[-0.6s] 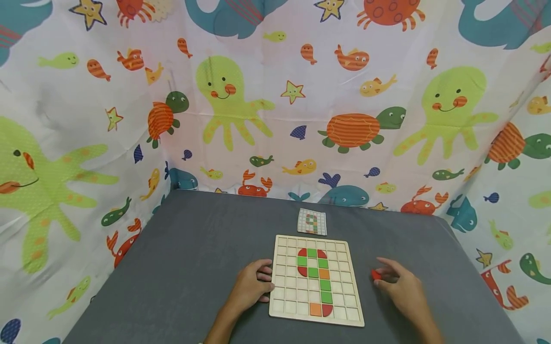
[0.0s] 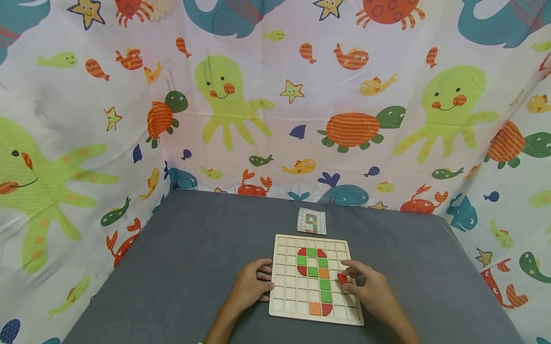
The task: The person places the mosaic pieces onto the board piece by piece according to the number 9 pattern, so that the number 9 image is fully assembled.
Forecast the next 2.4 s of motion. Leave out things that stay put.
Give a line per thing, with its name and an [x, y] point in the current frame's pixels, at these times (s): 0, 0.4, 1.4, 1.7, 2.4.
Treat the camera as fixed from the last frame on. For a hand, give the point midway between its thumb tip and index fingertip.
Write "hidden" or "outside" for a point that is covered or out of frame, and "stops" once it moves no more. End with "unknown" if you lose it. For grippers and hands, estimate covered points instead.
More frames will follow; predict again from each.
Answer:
red quarter-circle mosaic piece: [342, 279] [328, 285] [305, 301] [303, 304] hidden
right hand: [342, 272] [328, 278] [305, 294] [303, 298] unknown

